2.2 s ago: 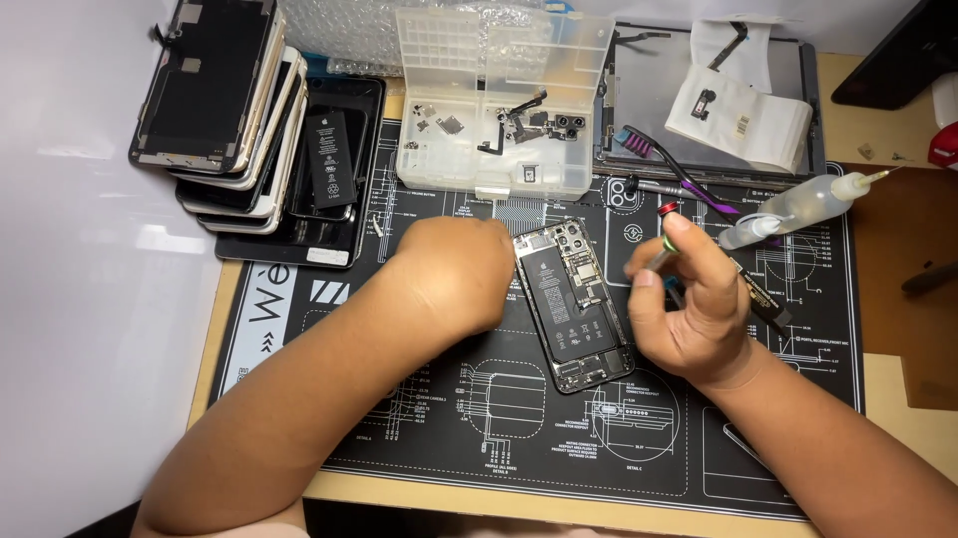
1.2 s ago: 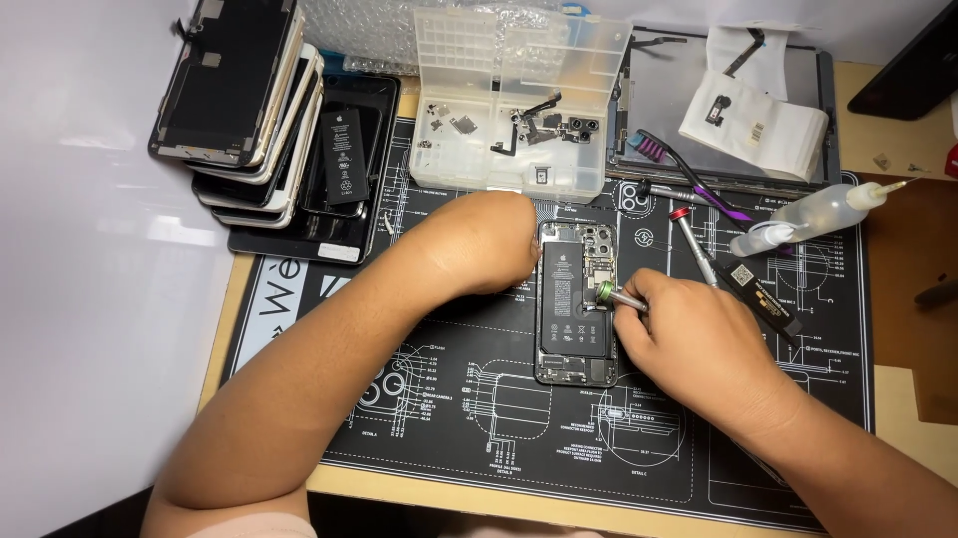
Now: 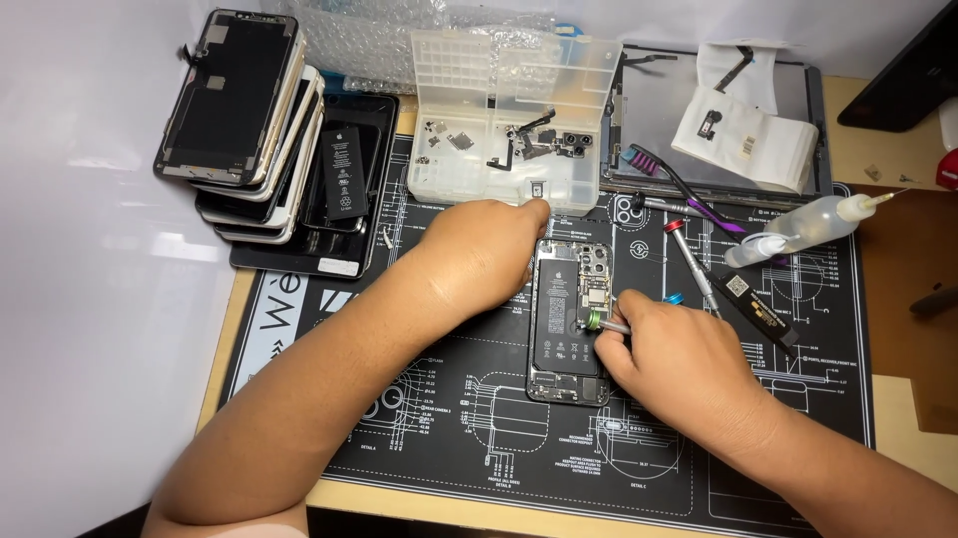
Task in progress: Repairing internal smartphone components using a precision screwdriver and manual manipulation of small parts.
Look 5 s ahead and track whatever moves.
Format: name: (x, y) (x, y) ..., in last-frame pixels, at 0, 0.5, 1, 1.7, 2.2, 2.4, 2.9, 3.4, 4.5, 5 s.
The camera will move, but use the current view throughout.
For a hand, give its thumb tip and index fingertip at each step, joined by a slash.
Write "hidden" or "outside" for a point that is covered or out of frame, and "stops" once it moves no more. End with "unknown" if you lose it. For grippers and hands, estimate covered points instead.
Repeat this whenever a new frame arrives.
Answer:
green-capped precision screwdriver: (611, 324) (612, 326) (612, 326) (677, 277) (597, 198) (595, 200) (627, 208) (617, 217) (727, 205) (730, 194)
left hand: (519, 269)/(523, 230) (514, 251)/(522, 231) (497, 248)/(532, 227) (509, 325)/(525, 258) (526, 291)/(529, 252) (522, 295)/(527, 251) (512, 282)/(518, 259) (514, 256)/(506, 250) (591, 223)/(583, 223) (609, 219)/(601, 211)
right hand: (617, 330)/(632, 342) (618, 333)/(630, 341) (617, 335)/(635, 340) (657, 283)/(666, 257) (587, 196)/(588, 186) (585, 199)/(584, 187) (611, 204)/(612, 191) (607, 221)/(606, 206) (683, 200)/(745, 172) (686, 185)/(838, 156)

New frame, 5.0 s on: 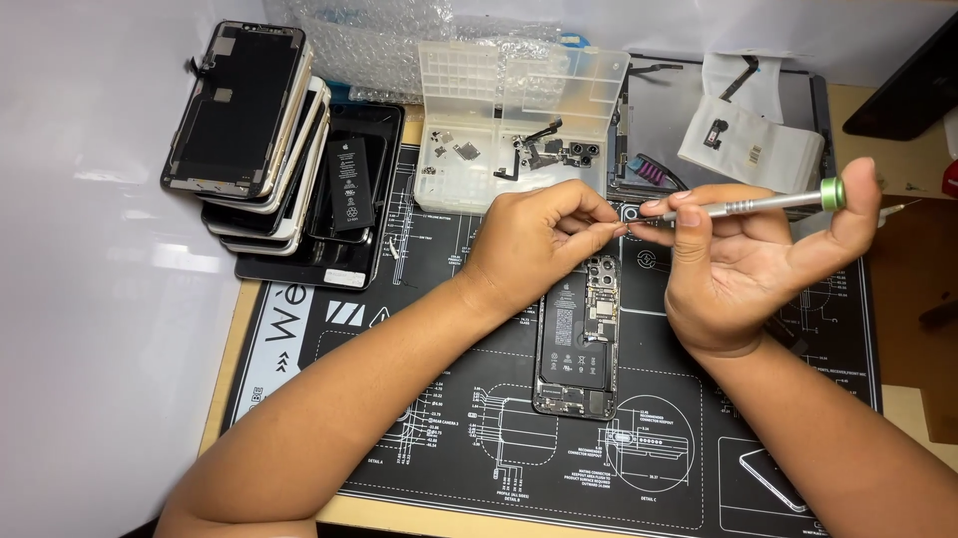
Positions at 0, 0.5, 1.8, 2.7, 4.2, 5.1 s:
green-capped precision screwdriver: (739, 208) (727, 207) (714, 209) (626, 257) (623, 251) (612, 261)
left hand: (617, 231)/(609, 224) (613, 235)/(612, 226) (586, 253)/(587, 226) (526, 314)/(515, 307) stops
right hand: (695, 198)/(851, 172) (678, 200)/(823, 165) (665, 212)/(796, 168) (602, 262)/(646, 216) (600, 257)/(630, 210) (589, 267)/(611, 233)

